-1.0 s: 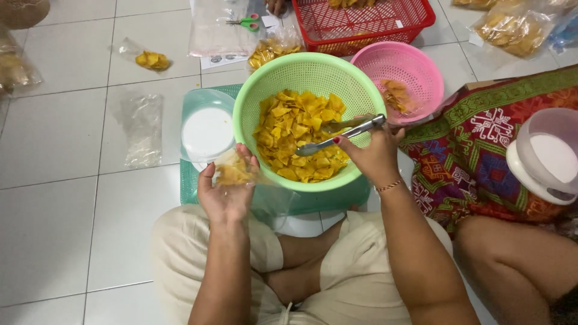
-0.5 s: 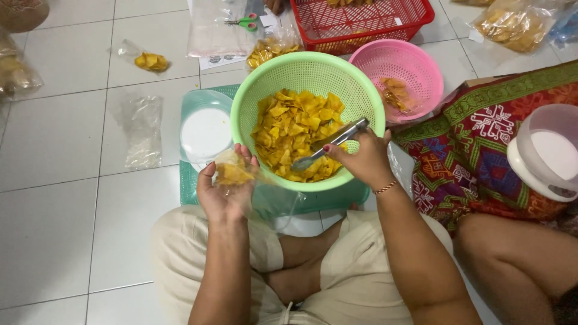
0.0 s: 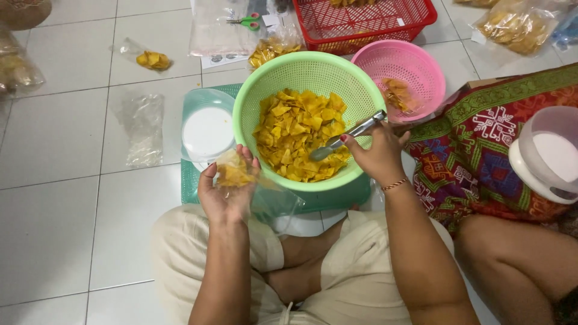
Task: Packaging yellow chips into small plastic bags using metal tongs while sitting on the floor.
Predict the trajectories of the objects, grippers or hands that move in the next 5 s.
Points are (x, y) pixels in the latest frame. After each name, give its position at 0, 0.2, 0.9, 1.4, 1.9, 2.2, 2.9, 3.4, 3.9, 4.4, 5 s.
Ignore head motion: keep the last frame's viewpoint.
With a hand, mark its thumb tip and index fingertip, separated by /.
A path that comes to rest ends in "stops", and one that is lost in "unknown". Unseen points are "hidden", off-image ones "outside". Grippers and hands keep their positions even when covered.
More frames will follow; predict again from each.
metal tongs: (349, 135) (346, 139) (354, 133) (377, 119) (412, 156) (341, 199) (327, 143) (320, 147) (328, 144) (346, 131) (337, 137)
left hand: (211, 166)/(227, 152) (211, 166)/(227, 153) (211, 166)/(226, 153) (207, 167)/(224, 155) (199, 164)/(218, 158) (197, 163)/(223, 155) (200, 166)/(226, 154) (203, 167)/(226, 154) (205, 167)/(227, 154) stops
right hand: (345, 139)/(358, 129) (344, 142)/(358, 131) (352, 133)/(363, 128) (381, 118)/(387, 110) (417, 167)/(423, 146) (337, 216)/(353, 195) (321, 151)/(342, 128) (308, 157)/(336, 128) (318, 153)/(332, 138) (337, 139)/(348, 125) (331, 145)/(339, 133)

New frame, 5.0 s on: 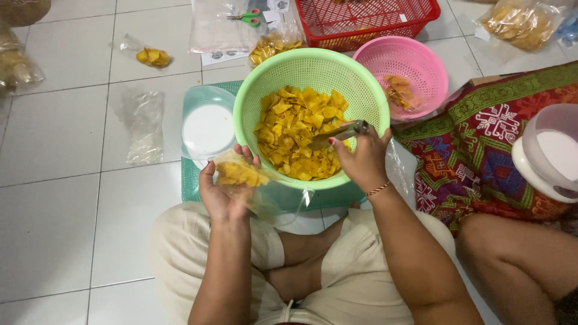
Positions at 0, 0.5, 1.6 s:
metal tongs: (340, 134) (365, 123) (384, 144)
small clear plastic bag with chips: (248, 180) (248, 180) (229, 177)
left hand: (209, 161)/(228, 149) (211, 161)/(230, 149) (191, 158)/(222, 139)
right hand: (333, 141)/(341, 129) (361, 128)/(365, 118) (387, 159)/(400, 136)

